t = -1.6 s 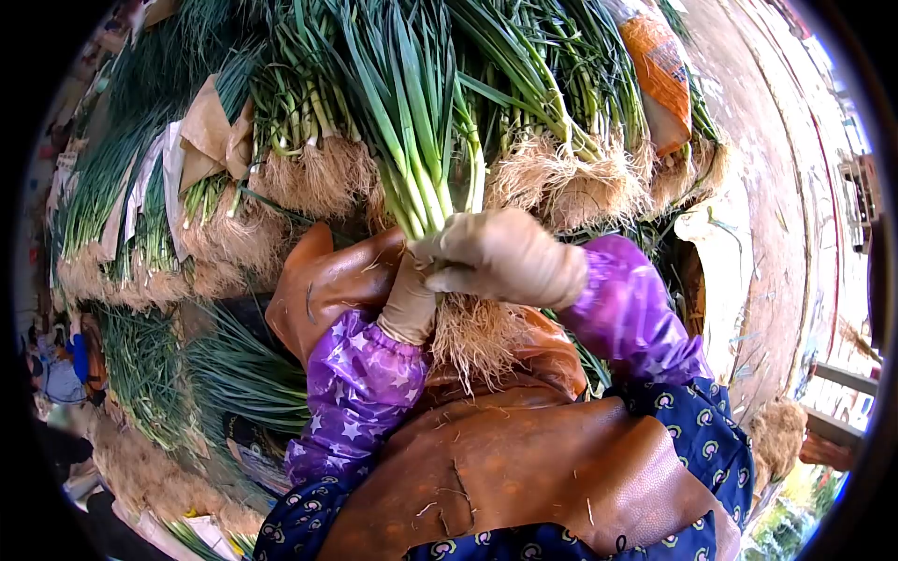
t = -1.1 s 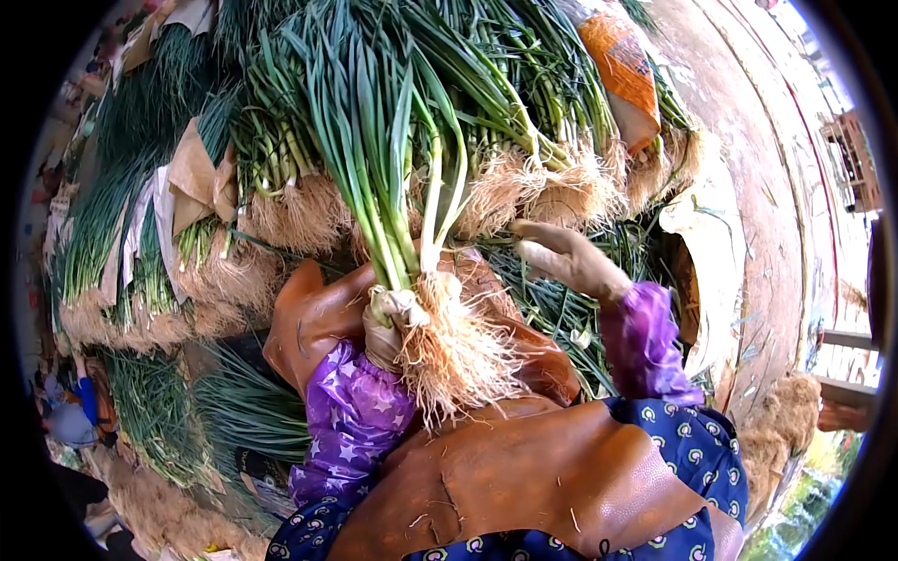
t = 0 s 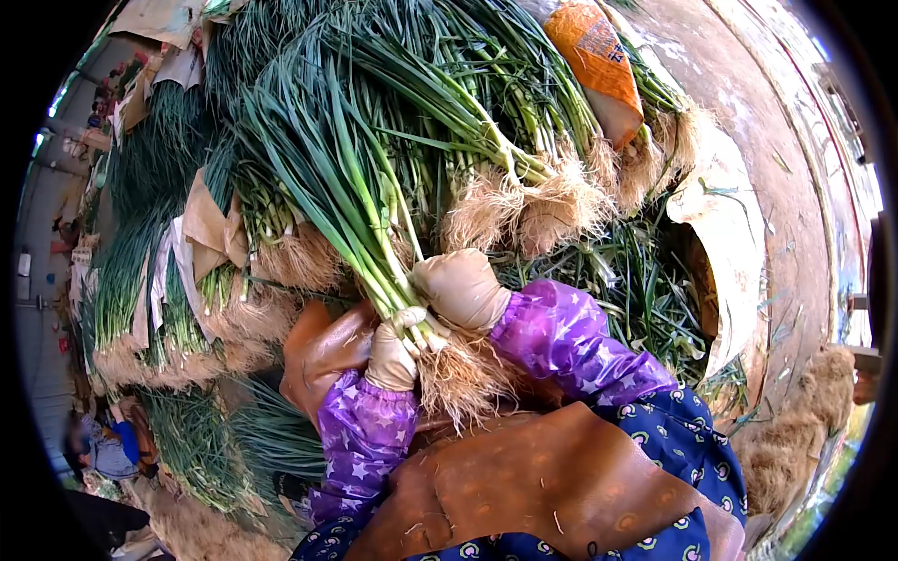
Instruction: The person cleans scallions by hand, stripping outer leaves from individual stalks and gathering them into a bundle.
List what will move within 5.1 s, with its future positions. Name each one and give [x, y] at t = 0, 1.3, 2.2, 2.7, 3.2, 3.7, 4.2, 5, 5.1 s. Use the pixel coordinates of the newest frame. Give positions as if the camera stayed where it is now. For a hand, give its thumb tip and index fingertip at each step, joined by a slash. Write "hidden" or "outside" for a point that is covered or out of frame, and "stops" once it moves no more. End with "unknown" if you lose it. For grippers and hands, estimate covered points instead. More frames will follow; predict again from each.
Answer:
large bundle of cleaned scallions: [362, 224] [346, 236] [340, 243] [351, 247] [349, 253] [342, 247] [374, 249] [344, 223] [338, 227]
thick scallion with roots: hidden [447, 140] [447, 140] [447, 140] [447, 140] [447, 140] [447, 140] [475, 132] [466, 123]
left hand: [411, 312]/[423, 303] [389, 324]/[410, 296] [396, 315]/[404, 294] [413, 309]/[415, 297] [404, 309]/[410, 304] [401, 301]/[404, 291] [421, 321]/[430, 309] [374, 297]/[397, 274] [379, 311]/[401, 282]
right hand: [419, 286]/[426, 282] [390, 257]/[383, 237] [406, 299]/[402, 301] [403, 236]/[421, 240] [461, 287]/[447, 255] [412, 292]/[408, 301] [475, 282]/[468, 304] [570, 190]/[583, 179] [563, 174]/[572, 175]

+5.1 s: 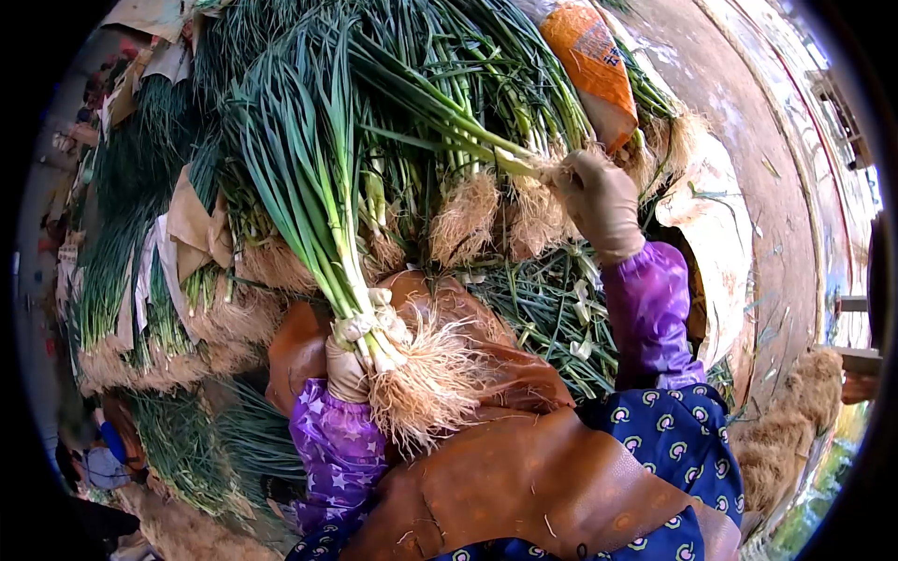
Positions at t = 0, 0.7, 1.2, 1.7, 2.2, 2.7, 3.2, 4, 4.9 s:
large bundle of cleaned scallions: [324, 231] [339, 251] [316, 258] [326, 257] [314, 260] [314, 259] [322, 261] [329, 260] [326, 254]
thick scallion with roots: [457, 123] [391, 214] [355, 234] [375, 223] [356, 203] [353, 196] [366, 192] [368, 206] hidden
long leafy scallion: [466, 121] [399, 212] [465, 119] [436, 165] [436, 165] [436, 165] [436, 165] [436, 165] [462, 167]
dark green scallion leaf: hidden hidden hidden hidden [477, 182] [499, 264] hidden hidden hidden
left hand: [367, 318]/[389, 289] [375, 327]/[392, 302] [359, 328]/[375, 301] [366, 331]/[384, 303] [319, 317]/[331, 300] [314, 318]/[327, 302] [360, 335]/[377, 320] [370, 328]/[386, 291] [362, 333]/[393, 305]
right hand: [557, 179]/[566, 180] [402, 255]/[403, 250] [494, 184]/[506, 173] [382, 190]/[376, 198] [497, 209]/[458, 216] [530, 341]/[537, 350] [375, 226]/[369, 235] [420, 223]/[413, 239] [506, 255]/[513, 251]

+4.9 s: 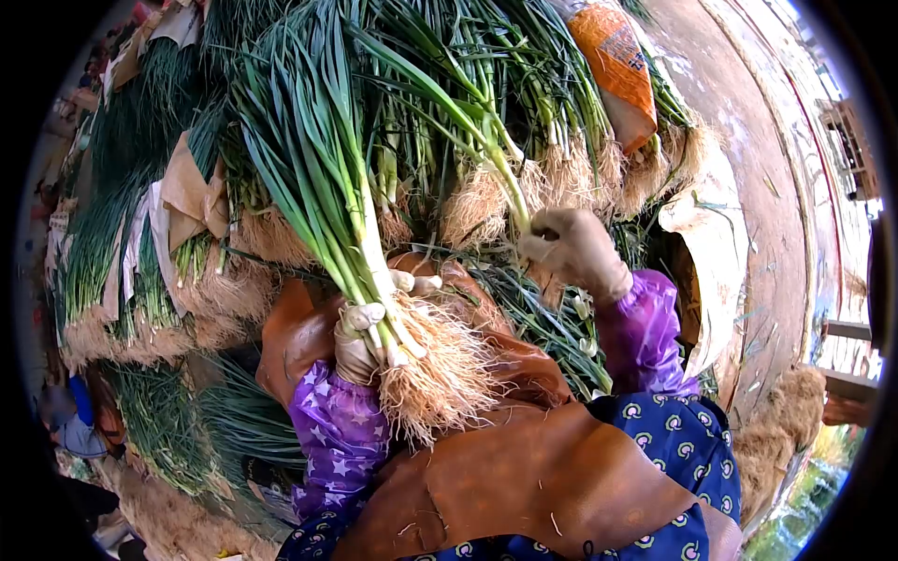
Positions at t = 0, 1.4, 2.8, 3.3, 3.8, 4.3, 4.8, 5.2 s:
large bundle of cleaned scallions: [342, 224] [327, 229] [339, 245] [348, 233] [341, 228] [357, 209] [336, 205] [359, 223]
long leafy scallion: [491, 149] [376, 176] [391, 162] [402, 161] [413, 150] [396, 188] hidden hidden
slender scallion with roots: [480, 101] [480, 101] [480, 101] [480, 101] [480, 101] [480, 101] [450, 105] [414, 165]
left hand: [376, 312]/[409, 284] [336, 295]/[351, 271] [359, 314]/[391, 290] [371, 291]/[395, 276] [365, 289]/[388, 271] [372, 299]/[393, 272] [337, 294]/[358, 253] [394, 325]/[422, 294]
right hand: [524, 242]/[531, 238] [549, 346]/[536, 352] [401, 270]/[387, 261] [381, 290]/[408, 272] [474, 236]/[477, 259] [436, 269]/[462, 276] [469, 154]/[478, 159] [416, 199]/[417, 207]

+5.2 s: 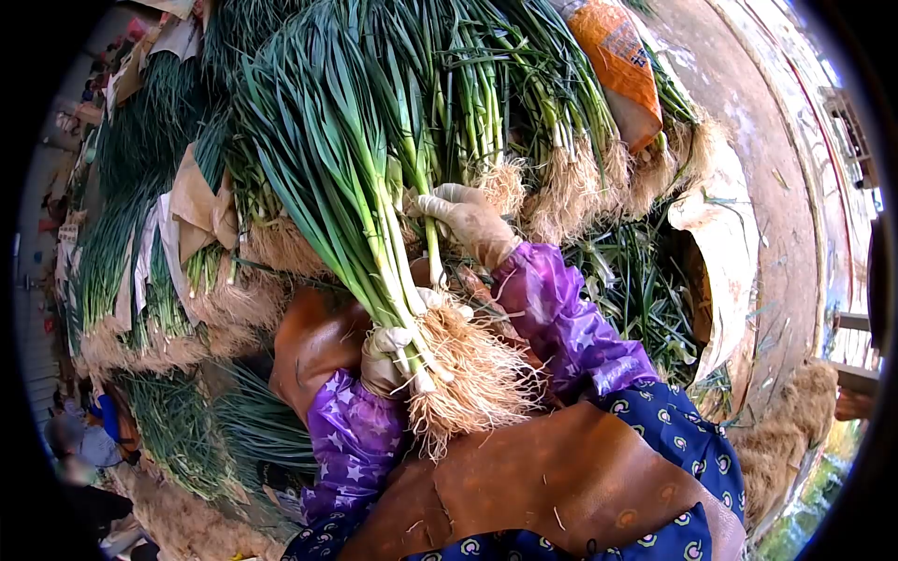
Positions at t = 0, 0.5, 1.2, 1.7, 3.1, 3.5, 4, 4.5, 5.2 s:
large bundle of cleaned scallions: [365, 236] [345, 248] [353, 242] [342, 243] [351, 233] [263, 274] [347, 181] [336, 180] [353, 181]
slender scallion with roots: [418, 175] [428, 176] [386, 204] [378, 208] [381, 217] hidden hidden hidden hidden
bunch of untrimmed scallions: [483, 119] [483, 119] [483, 119] [483, 119] [483, 119] [483, 119] [490, 107] [603, 80] [611, 69]
left hand: [403, 336]/[430, 303] [330, 328]/[344, 285] [347, 316]/[368, 279] [293, 318]/[311, 276] [339, 366]/[375, 323] [271, 421]/[312, 397] [305, 286]/[332, 281] [299, 296]/[336, 287] [298, 310]/[348, 296]
right hand: [421, 209]/[423, 217] [518, 357]/[519, 347] [437, 253]/[447, 277] [397, 191]/[395, 203] [459, 212]/[471, 150] [567, 47]/[552, 47] [485, 198]/[481, 189] [667, 188]/[662, 160] [650, 122]/[651, 116]

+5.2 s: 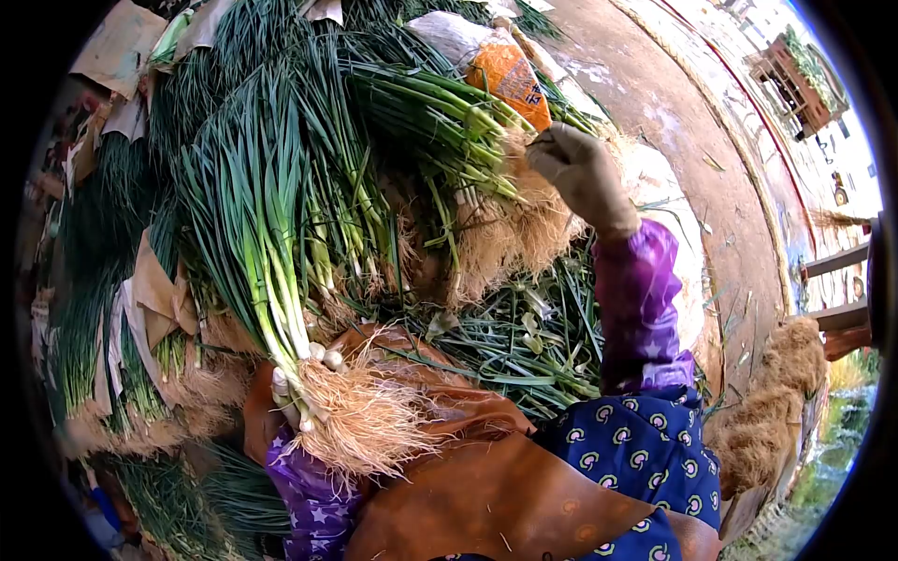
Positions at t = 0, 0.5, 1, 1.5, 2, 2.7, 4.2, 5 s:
large bundle of cleaned scallions: [272, 280] [292, 292] [290, 306] [278, 308] [284, 318] [286, 320] [287, 320] [260, 322]
bunch of untrimmed scallions: [470, 133] [404, 224] stops
left hand: [247, 389]/[283, 374] [291, 367]/[311, 345] [311, 375]/[334, 361] [264, 394]/[288, 377] [286, 378]/[312, 364] [292, 378]/[324, 370] [290, 380]/[323, 357] [272, 393]/[300, 366]
right hand: [525, 168]/[525, 161] [391, 292]/[394, 297] [341, 301]/[356, 309] [451, 361]/[448, 336] [324, 312]/[320, 308] [360, 310]/[350, 325] [345, 276]/[358, 253] [399, 218]/[392, 225]

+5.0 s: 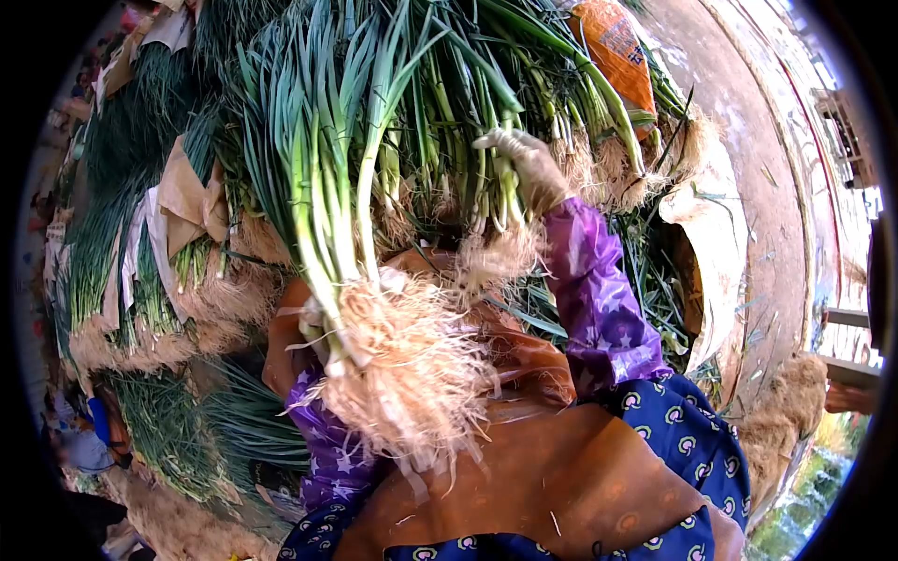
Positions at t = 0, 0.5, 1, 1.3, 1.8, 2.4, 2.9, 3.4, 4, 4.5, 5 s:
large bundle of cleaned scallions: [326, 217] [377, 221] [384, 228] [381, 232] [376, 214] [345, 210] [376, 213] [349, 227] [308, 227] [357, 199] [368, 221]
thick curved scallion: [593, 76] [593, 76] [593, 76] [593, 76] [593, 76] [593, 76] [593, 76] [593, 76] [593, 76] [595, 82] [438, 154]
thin scallion: hidden hidden hidden hidden hidden hidden [454, 193] [430, 169] [385, 155] [435, 140] hidden
long scallion leaf with pale base: hidden hidden hidden hidden hidden hidden [401, 248] [367, 249] [410, 281] hidden hidden
left hand: [325, 307]/[367, 277] [391, 310]/[423, 298] [409, 321]/[438, 303] [372, 311]/[388, 299] [389, 324]/[373, 305] [306, 327]/[326, 294] [408, 315]/[442, 292] [356, 317]/[392, 299] [313, 337]/[351, 320] [353, 316]/[400, 281] [384, 312]/[430, 291]
right hand: [497, 135]/[486, 141] [424, 186]/[404, 190] [431, 260]/[442, 254] [461, 289]/[464, 307] [368, 229]/[371, 221] [523, 223]/[536, 233] [432, 222]/[432, 221] [563, 350]/[563, 350] [476, 271]/[486, 273] [625, 166]/[641, 161] [443, 245]/[439, 240]

